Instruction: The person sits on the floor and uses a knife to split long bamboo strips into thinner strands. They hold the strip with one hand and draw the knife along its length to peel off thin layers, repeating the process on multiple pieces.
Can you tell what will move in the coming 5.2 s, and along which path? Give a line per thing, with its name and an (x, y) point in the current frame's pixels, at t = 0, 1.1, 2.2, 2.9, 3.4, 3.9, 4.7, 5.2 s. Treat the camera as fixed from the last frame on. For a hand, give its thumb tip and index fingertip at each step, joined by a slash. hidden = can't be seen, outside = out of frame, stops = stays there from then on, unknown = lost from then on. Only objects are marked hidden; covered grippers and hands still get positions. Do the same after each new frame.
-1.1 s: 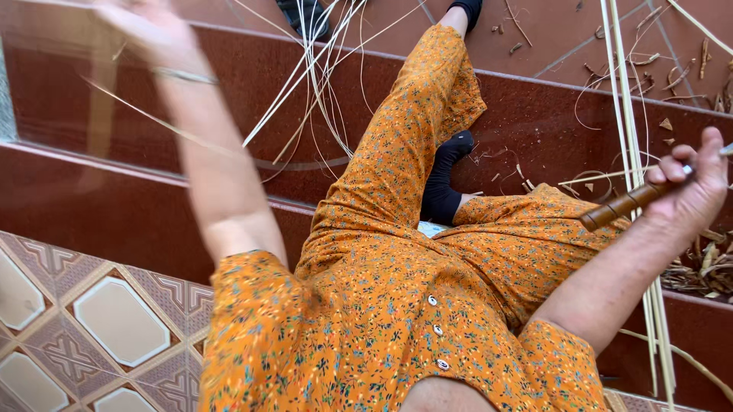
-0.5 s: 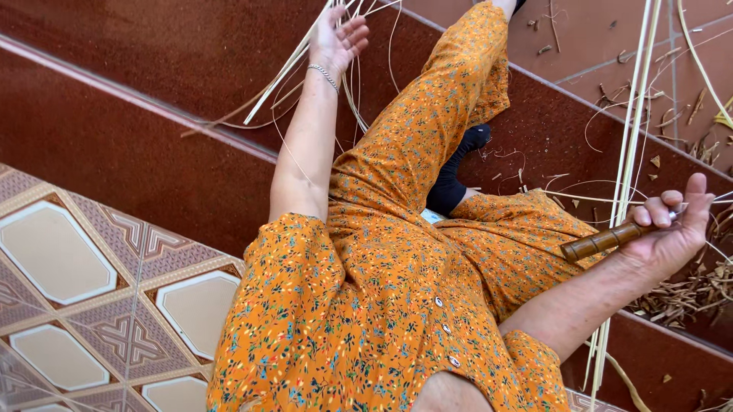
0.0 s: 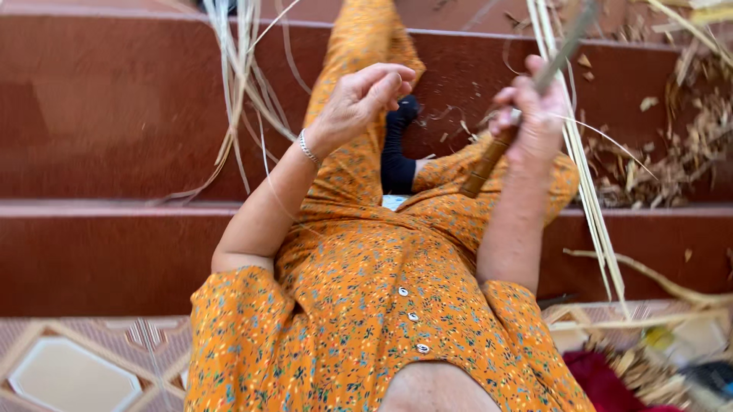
knife with wooden handle: (525, 109) (624, 212) (633, 158) (666, 195) (670, 184) (656, 214) (623, 166) (619, 217)
thin bamboo strip: hidden (476, 5) (642, 114) (678, 120) (632, 157) (660, 92) (637, 129) (637, 130)
left hand: (391, 82)/(405, 75) (473, 38)/(494, 20) (492, 116)/(508, 121) (468, 101)/(481, 107) (462, 136)/(473, 133) (470, 104)/(482, 101) (474, 141)/(487, 134) (455, 126)/(467, 123)
right hand: (520, 80)/(533, 61) (642, 202)/(638, 179) (616, 148)/(654, 88) (648, 188)/(687, 126) (668, 168)/(715, 145) (649, 213)/(653, 149) (621, 153)/(664, 131) (639, 182)/(640, 124)

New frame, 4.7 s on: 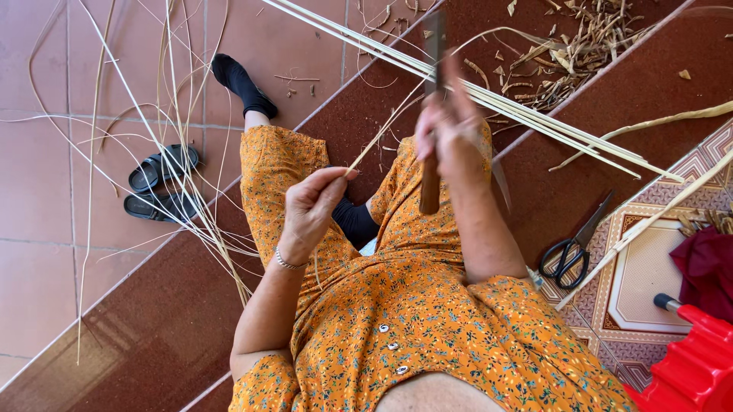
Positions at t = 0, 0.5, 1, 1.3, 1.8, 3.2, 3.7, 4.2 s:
knife with wooden handle: (433, 114) (448, 158) (485, 103) (507, 131) (561, 176) (530, 217) stops
black-handled scissors: (575, 243) (575, 243) (575, 243) (575, 243) (575, 243) (585, 231) (624, 236) (600, 125)
thin bamboo strip: (429, 78) (420, 84) (440, 81) (453, 109) (379, 66) (377, 28) (391, 18) (410, 36)
left hand: (339, 183)/(346, 170) (314, 189)/(321, 180) (243, 192)/(249, 186) (299, 199)/(292, 164) (323, 107)/(324, 96) (325, 73)/(333, 75) (319, 73)/(327, 75) (312, 92)/(319, 94)
right hand: (439, 99)/(456, 57) (448, 118)/(418, 79) (483, 87)/(472, 55) (502, 113)/(495, 96) (562, 159)/(571, 136) (555, 261)/(588, 248) (615, 247)/(596, 235) (607, 140)/(539, 118)

